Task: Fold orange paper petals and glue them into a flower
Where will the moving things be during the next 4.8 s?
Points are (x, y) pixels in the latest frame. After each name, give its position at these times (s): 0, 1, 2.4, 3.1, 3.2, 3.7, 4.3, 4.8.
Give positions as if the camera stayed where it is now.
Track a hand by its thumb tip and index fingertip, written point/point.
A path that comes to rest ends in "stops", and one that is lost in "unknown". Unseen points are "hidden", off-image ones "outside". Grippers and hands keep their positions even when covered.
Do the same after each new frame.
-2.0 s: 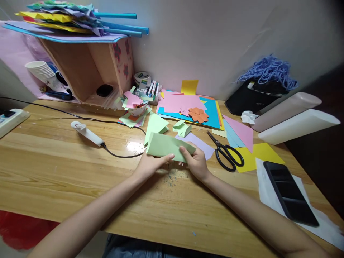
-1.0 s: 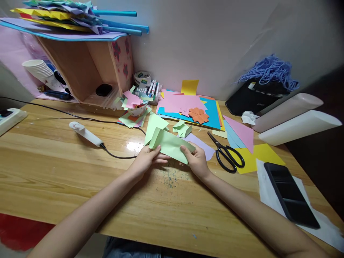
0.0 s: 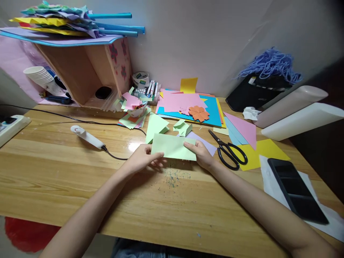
light green paper sheet: (174, 147) (179, 143) hidden (167, 132) (168, 132) (181, 142) (170, 134) (173, 139)
left hand: (166, 154)/(165, 159) (174, 157)/(173, 161) (173, 157)/(176, 151) (165, 142)/(162, 142) (166, 144)/(163, 143) (174, 152)/(173, 151) (162, 143)/(159, 145) (166, 147)/(162, 150)
right hand: (185, 142)/(179, 146) (176, 159)/(173, 157) unknown

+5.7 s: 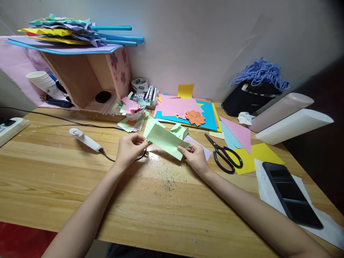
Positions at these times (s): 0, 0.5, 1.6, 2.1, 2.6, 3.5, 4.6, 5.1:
light green paper sheet: (167, 141) (164, 141) (166, 139) (171, 143) (172, 155) (164, 144) (166, 150) (168, 146)
left hand: (148, 141)/(146, 143) (157, 141)/(156, 145) (158, 145)/(158, 138) (163, 149)/(164, 139) (175, 164)/(178, 152) (158, 146)/(159, 142) (162, 152)/(162, 145) (163, 154)/(166, 147)
right hand: (178, 147)/(177, 145) (179, 150)/(175, 149) (173, 155)/(173, 157) (173, 158)/(173, 159) (169, 178)/(170, 175) (185, 146)/(181, 135) (179, 153)/(176, 152) (178, 151)/(179, 150)

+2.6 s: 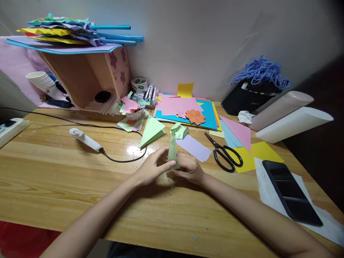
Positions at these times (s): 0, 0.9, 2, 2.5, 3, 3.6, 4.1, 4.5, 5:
light green paper sheet: (172, 154) (164, 143) (166, 149) (168, 145) (169, 147) (168, 155) (167, 156) (167, 157) (166, 160)
left hand: (176, 163)/(178, 151) (158, 145)/(159, 142) (162, 152)/(163, 145) (163, 153)/(166, 146) (166, 150)/(165, 145) (165, 153)/(168, 156) (166, 152)/(164, 160) (166, 151)/(160, 161) (166, 154)/(163, 162)
right hand: (169, 176)/(170, 174) (185, 145)/(181, 134) (179, 152)/(176, 151) (178, 150)/(179, 149) (178, 147)/(182, 149) (174, 154)/(175, 153) (172, 154)/(175, 154) (178, 146)/(179, 149) (175, 149)/(180, 150)

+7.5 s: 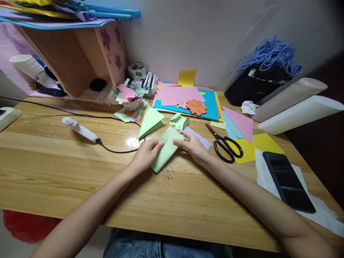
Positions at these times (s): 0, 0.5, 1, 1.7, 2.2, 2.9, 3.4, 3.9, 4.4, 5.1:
light green paper sheet: (167, 148) (167, 147) (167, 147) (166, 146) (164, 152) (168, 141) (169, 137) (167, 137) (169, 135) (169, 135)
left hand: (164, 143)/(159, 153) (163, 141)/(159, 152) (161, 142)/(158, 150) (161, 141)/(157, 149) (162, 143)/(158, 149) (175, 148)/(172, 143) (166, 140)/(163, 143) (164, 141)/(157, 137) (164, 140)/(152, 123) (159, 137)/(151, 141)
right hand: (173, 142)/(172, 135) (169, 146)/(168, 143) (168, 147)/(169, 154) (180, 131)/(175, 144) (171, 145)/(171, 150) (176, 141)/(177, 146) (176, 140)/(173, 150) (174, 142)/(170, 152) (177, 138)/(172, 148) (178, 138)/(172, 145)

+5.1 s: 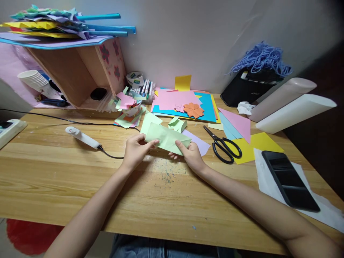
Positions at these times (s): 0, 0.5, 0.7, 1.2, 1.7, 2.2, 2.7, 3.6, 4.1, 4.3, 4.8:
light green paper sheet: (168, 139) (167, 140) (166, 141) (167, 139) (168, 137) (174, 143) (157, 131) (164, 132) (163, 142) (163, 145) (159, 145)
light green folded paper triangle: (150, 119) (150, 119) (150, 119) (150, 119) (150, 119) (150, 119) (150, 119) (150, 119) (137, 120) (137, 123) (137, 123)
left hand: (157, 142)/(150, 146) (164, 147)/(152, 132) (164, 148)/(154, 134) (156, 138)/(153, 132) (160, 146)/(158, 142) (168, 150)/(163, 146) (152, 139)/(149, 136) (153, 140)/(155, 136) (152, 145)/(156, 135) (154, 158)/(161, 156) (160, 157)/(156, 160)
right hand: (176, 141)/(171, 149) (175, 143)/(171, 150) (174, 144)/(170, 150) (175, 142)/(172, 151) (178, 143)/(176, 140) (169, 152)/(168, 155) (179, 138)/(179, 141) (181, 137)/(183, 135) (175, 154)/(169, 152) (175, 158)/(163, 152) (175, 156)/(181, 160)

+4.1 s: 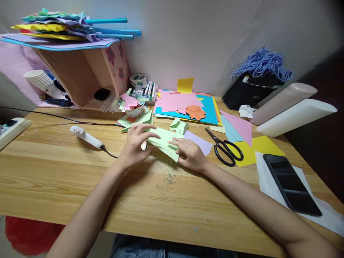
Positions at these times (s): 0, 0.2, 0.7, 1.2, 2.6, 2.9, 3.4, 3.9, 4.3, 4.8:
left hand: (155, 145)/(159, 136) (156, 158)/(163, 157) (162, 158)/(158, 160) (158, 160)/(148, 163) (154, 159)/(153, 155) (160, 159)/(161, 160) (168, 160)/(162, 158) (159, 162)/(164, 158) (148, 164)/(163, 161) (144, 165)/(163, 161)
right hand: (177, 155)/(172, 153) (177, 159)/(166, 153) (177, 157)/(183, 161) (175, 155)/(181, 155) (177, 148)/(181, 152) (177, 148)/(177, 146) (175, 154)/(172, 155) (175, 162)/(170, 164) (185, 158)/(181, 162) (195, 156)/(191, 160)

